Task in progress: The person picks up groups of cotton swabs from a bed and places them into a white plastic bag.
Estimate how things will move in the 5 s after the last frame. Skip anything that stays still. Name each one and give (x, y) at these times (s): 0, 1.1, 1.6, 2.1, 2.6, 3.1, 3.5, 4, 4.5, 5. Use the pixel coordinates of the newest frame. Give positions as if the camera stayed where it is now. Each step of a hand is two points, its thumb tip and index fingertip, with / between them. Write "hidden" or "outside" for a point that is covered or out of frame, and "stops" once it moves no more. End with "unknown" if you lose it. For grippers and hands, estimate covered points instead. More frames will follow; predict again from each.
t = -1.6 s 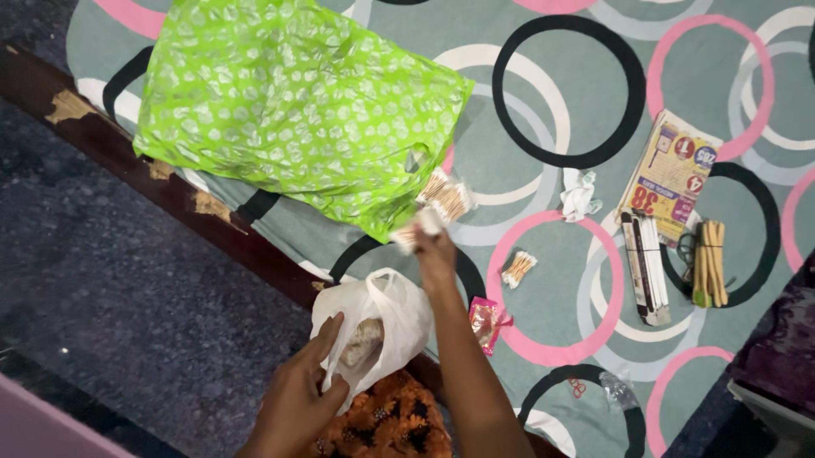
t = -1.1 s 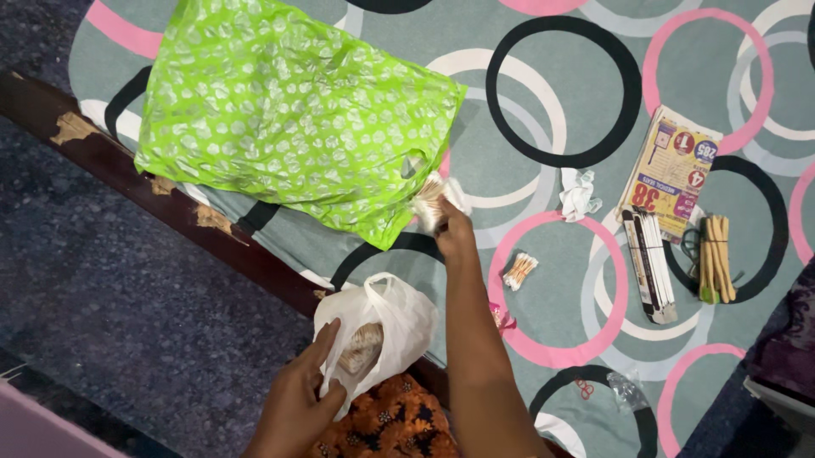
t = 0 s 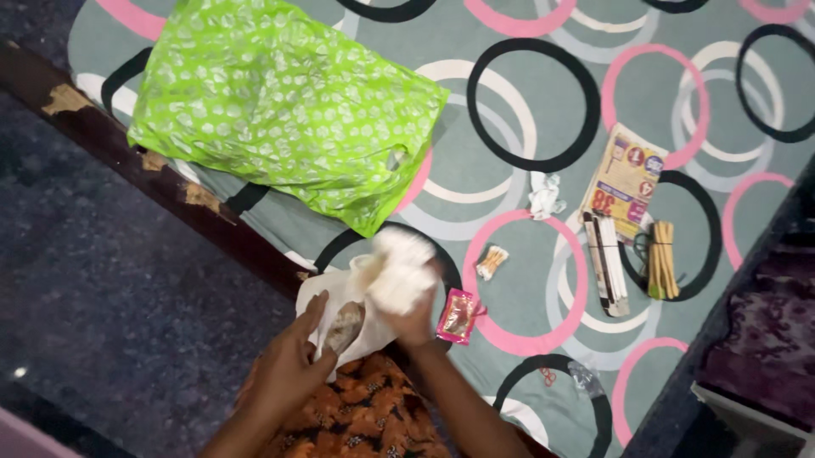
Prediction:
white plastic bag: (341, 318) (364, 331) (419, 372) (453, 397) (416, 353) (437, 350) (442, 339) (511, 342) (465, 334) (464, 327)
large bunch of cotton swabs: (397, 270) (363, 344) (379, 348) (396, 351) (413, 354) (434, 353) (438, 342) hidden hidden hidden
pink packet: (458, 316) (458, 316) (458, 316) (458, 316) (472, 308) (464, 300) (464, 296) (539, 347) stops
bundle of wooden sticks: (662, 260) (662, 260) (662, 260) (662, 260) (662, 260) (662, 260) (662, 260) (662, 260) (656, 248) (645, 248)
left hand: (336, 353)/(320, 286) (308, 357)/(311, 305) (382, 374)/(393, 336) (440, 422)/(430, 339) (369, 408)/(341, 342) (396, 388)/(378, 321) (414, 380)/(395, 310) (477, 395)/(468, 323) (428, 375)/(444, 351) (436, 368)/(447, 360)
right hand: (378, 282)/(402, 252) (411, 356)/(439, 347) (426, 444)/(433, 436) (486, 368)/(485, 363) (457, 317)/(472, 319) (450, 320)/(463, 317) (452, 307)/(459, 313) (570, 320)/(581, 315) (615, 271)/(655, 269) (615, 274)/(643, 267)

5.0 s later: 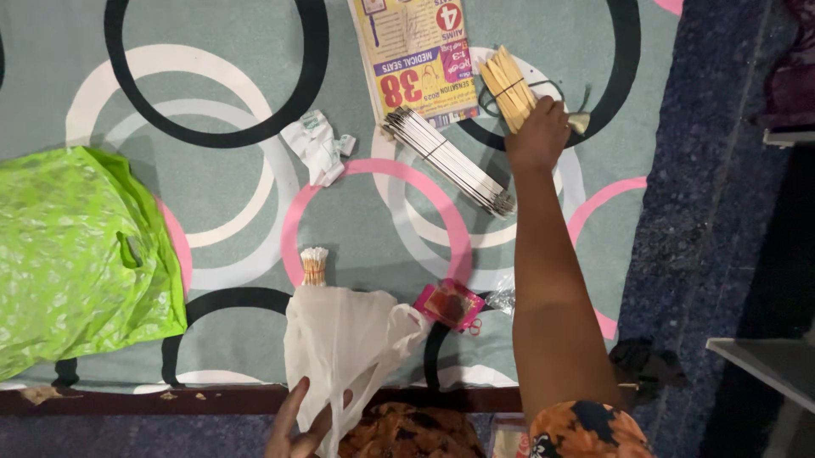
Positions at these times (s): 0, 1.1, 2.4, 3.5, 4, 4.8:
white plastic bag: (346, 346) outside (387, 451) (393, 412) (369, 443) (365, 452)
bundle of wooden sticks: (512, 93) outside hidden (374, 451) outside hidden
bundle of flat white and black strips: (448, 162) (448, 162) (448, 162) (440, 156) (449, 373) (385, 367)
left hand: (322, 424)/(333, 406) outside outside/(295, 430) outside/(292, 405) outside/(273, 406) outside/(276, 412)
right hand: (515, 134)/(540, 105) outside/(393, 445) (383, 372)/(381, 349) (464, 195)/(475, 173) (405, 399)/(403, 361) (425, 361)/(415, 342)

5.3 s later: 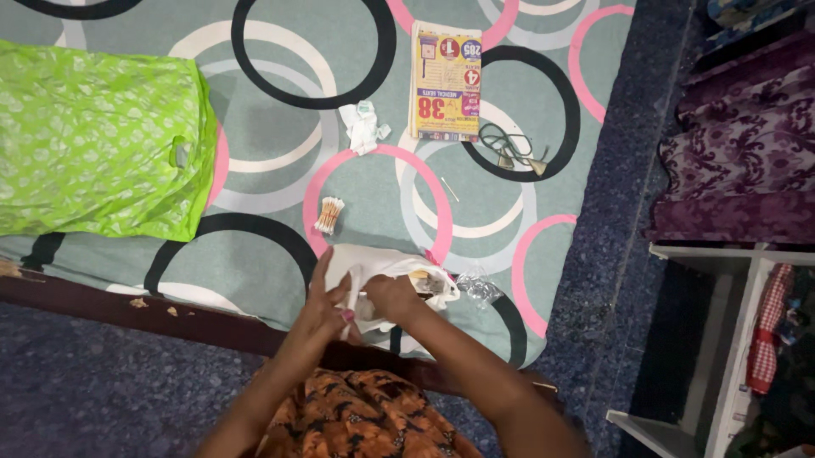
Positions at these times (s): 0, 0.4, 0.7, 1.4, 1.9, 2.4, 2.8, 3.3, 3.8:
white plastic bag: (386, 282) (376, 291) (364, 286) (347, 281) (366, 270) (380, 264) (382, 271) (382, 265) (397, 275)
small banded bundle of cotton swabs: (329, 215) (329, 215) (329, 215) (340, 217) (377, 276) (368, 275) (337, 281) (335, 276) (342, 295)
bundle of flat white and black strips: (420, 285) (384, 289) (370, 276) hidden hidden hidden (400, 234) (397, 257) (395, 286)
single cotton swab: (450, 188) (450, 188) (450, 188) (450, 188) (450, 188) (450, 188) (460, 198) (437, 208) (372, 318)
left hand: (346, 312)/(325, 255) (314, 310)/(289, 253) (315, 315)/(282, 257) (306, 334)/(277, 275) (329, 301)/(306, 246) (368, 276)/(372, 275) (336, 277)/(344, 275) (328, 257)/(345, 261) (322, 250)/(351, 267)
right hand: (370, 302)/(370, 292) (436, 292)/(429, 280) (392, 246)/(389, 243) (349, 222)/(347, 209) (383, 298)/(378, 270) (379, 295)/(372, 252) (461, 215)/(469, 202) (442, 222)/(440, 215) (374, 326)/(372, 306)

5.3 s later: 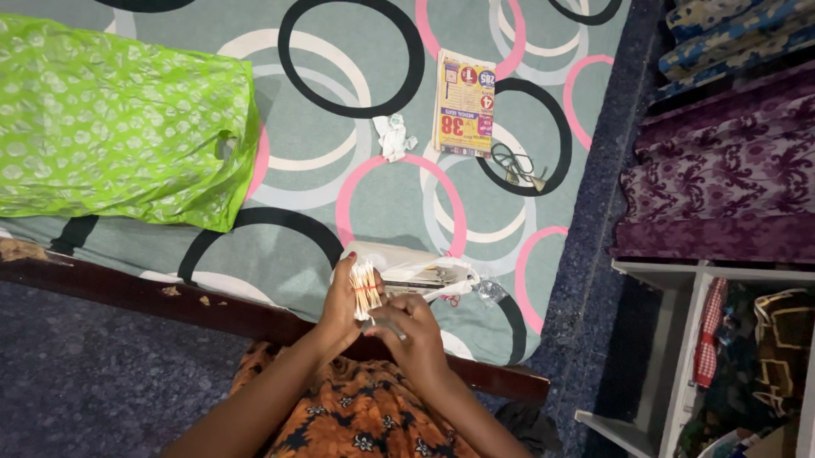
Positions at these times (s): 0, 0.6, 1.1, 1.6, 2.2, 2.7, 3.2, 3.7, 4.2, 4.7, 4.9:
white plastic bag: (407, 272) (402, 269) (392, 273) (395, 279) (396, 275) (357, 284) (354, 291) (350, 291) (362, 300) (349, 302) (347, 307)
small banded bundle of cotton swabs: (365, 289) (379, 290) (395, 278) hidden hidden hidden hidden hidden hidden hidden hidden
left hand: (350, 255)/(374, 278) (363, 264)/(377, 281) (370, 282)/(377, 268) (358, 308)/(348, 287) (397, 266)/(392, 258) (350, 302)/(342, 315) (348, 328)/(343, 322) (339, 301)/(331, 305) (348, 302)/(341, 309) (326, 288)/(312, 281) (314, 292)/(306, 288)
right hand: (372, 332)/(372, 311) (368, 315)/(387, 281) (406, 287)/(403, 268) (446, 302)/(462, 288) (406, 367)/(401, 355) (364, 309)/(356, 295) (336, 301)/(336, 311) (356, 307)/(351, 289) (358, 312)/(364, 304) (364, 312)/(372, 313) (363, 334)/(369, 332)

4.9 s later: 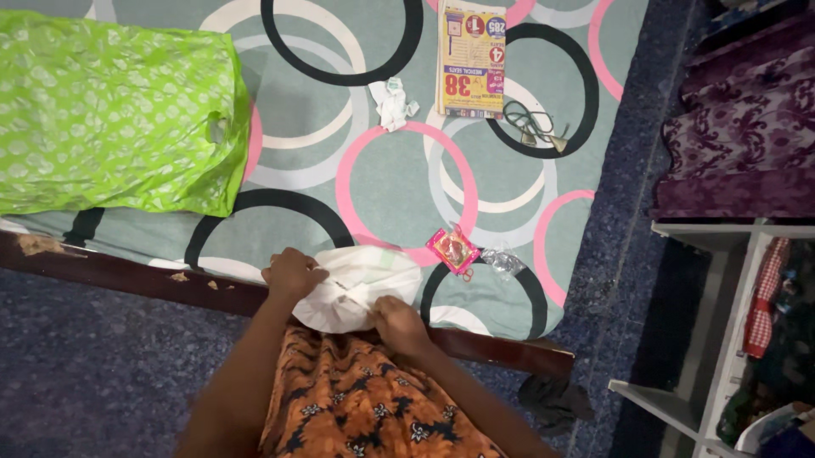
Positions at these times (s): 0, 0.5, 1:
left hand: (324, 275)/(316, 270) (367, 284)/(359, 288) (364, 312)/(362, 297)
right hand: (372, 316)/(378, 314) (360, 325)/(361, 318) (386, 300)/(378, 295)

